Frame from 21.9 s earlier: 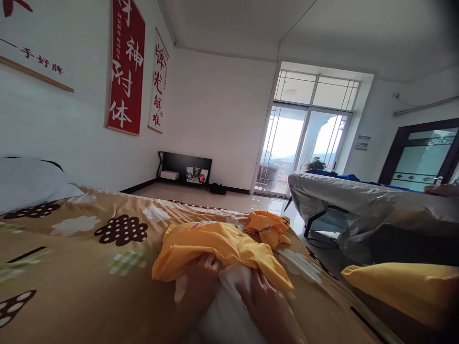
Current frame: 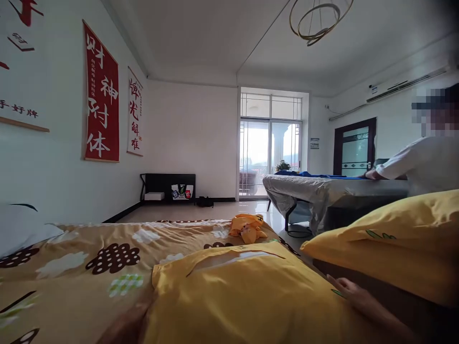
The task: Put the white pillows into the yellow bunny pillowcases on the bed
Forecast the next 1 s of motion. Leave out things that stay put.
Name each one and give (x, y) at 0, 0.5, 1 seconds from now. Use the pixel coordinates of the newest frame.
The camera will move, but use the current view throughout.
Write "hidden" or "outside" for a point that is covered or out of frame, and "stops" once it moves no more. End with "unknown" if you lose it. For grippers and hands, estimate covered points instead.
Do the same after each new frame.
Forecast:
white pillow: hidden (192, 252) (197, 275)

